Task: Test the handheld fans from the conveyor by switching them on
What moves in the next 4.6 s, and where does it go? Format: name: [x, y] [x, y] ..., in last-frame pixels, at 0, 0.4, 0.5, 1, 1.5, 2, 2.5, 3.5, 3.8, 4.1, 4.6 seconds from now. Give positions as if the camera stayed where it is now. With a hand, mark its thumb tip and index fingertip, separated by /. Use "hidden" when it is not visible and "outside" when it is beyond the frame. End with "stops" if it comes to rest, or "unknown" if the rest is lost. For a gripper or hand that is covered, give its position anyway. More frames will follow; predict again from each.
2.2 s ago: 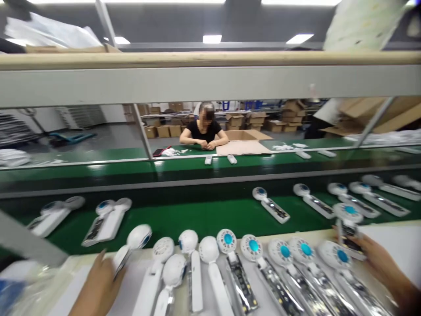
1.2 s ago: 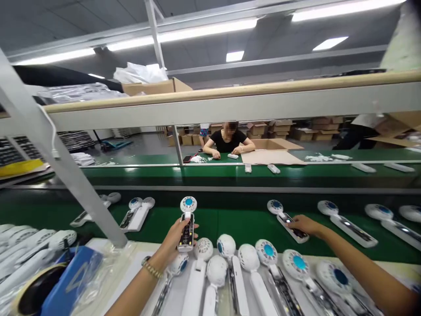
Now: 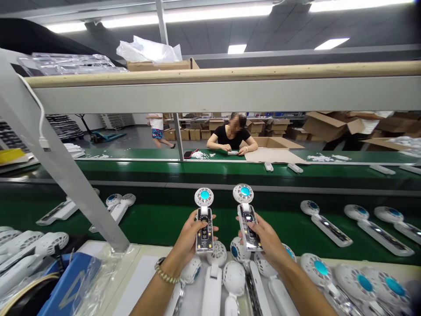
white handheld fan: [183, 285] [177, 248] [176, 241] [170, 209] [152, 212] stops
white handheld fan: [204, 220] [189, 219] [186, 219] [176, 218] [160, 218] stops
white handheld fan: [247, 218] [252, 215] [254, 214] [274, 217] [293, 228] [254, 264] [202, 284] [212, 227] stops
white handheld fan: [326, 223] [326, 223] [326, 223] [326, 223] [326, 223] [326, 223] [267, 220] [341, 220] [351, 230] [329, 225] [273, 224]
white handheld fan: [375, 229] [375, 229] [375, 229] [375, 229] [375, 229] [375, 229] [375, 229] [295, 225] [289, 218] [279, 206] [243, 225]
right hand: [247, 219]/[241, 214] [251, 223]/[243, 213] [251, 222]/[244, 212] [256, 224]/[248, 212] [253, 229]/[246, 209] [247, 258]/[241, 229] [264, 229]/[266, 222] [331, 224]/[324, 213] [333, 230]/[329, 219] [310, 224]/[304, 209] [261, 223]/[256, 205]

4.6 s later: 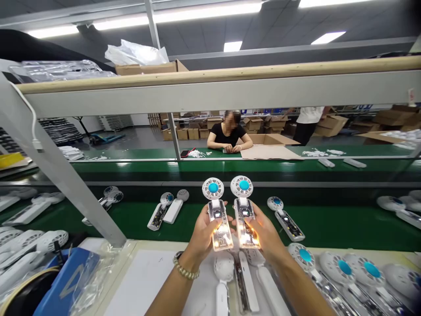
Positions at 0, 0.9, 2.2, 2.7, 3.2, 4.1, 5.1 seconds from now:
white handheld fan: [245, 212] [237, 215] [238, 216] [239, 217] [255, 212] [192, 213] [192, 213]
white handheld fan: [218, 214] [207, 216] [214, 217] [215, 219] [199, 216] [181, 214] [181, 214]
white handheld fan: [285, 219] [285, 219] [285, 219] [285, 219] [285, 219] hidden [209, 218]
white handheld fan: [403, 215] [403, 215] [403, 215] [403, 215] [403, 215] [314, 214] [282, 217]
left hand: [225, 217]/[223, 203] [223, 220]/[222, 205] [225, 227]/[220, 205] [225, 228]/[221, 205] unknown
right hand: [244, 215]/[242, 199] [240, 218]/[238, 201] [241, 224]/[237, 201] [241, 225]/[239, 200] [254, 189]/[240, 204] [307, 211]/[308, 213] [273, 214]/[266, 207]

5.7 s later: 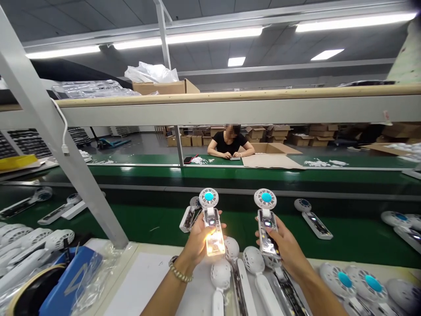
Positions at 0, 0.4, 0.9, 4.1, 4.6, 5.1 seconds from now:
white handheld fan: [212, 222] [214, 223] [213, 223] [141, 218] stops
white handheld fan: [267, 223] [267, 223] [265, 224] [173, 225] stops
white handheld fan: [312, 219] [312, 219] [312, 219] [226, 215] [206, 228] [214, 225]
white handheld fan: [403, 230] [403, 230] [403, 230] hidden hidden [235, 225]
left hand: [217, 224]/[216, 212] [218, 226]/[218, 213] [219, 229]/[217, 212] [231, 211]/[225, 208] [213, 231]/[212, 216] [219, 226]/[219, 213]

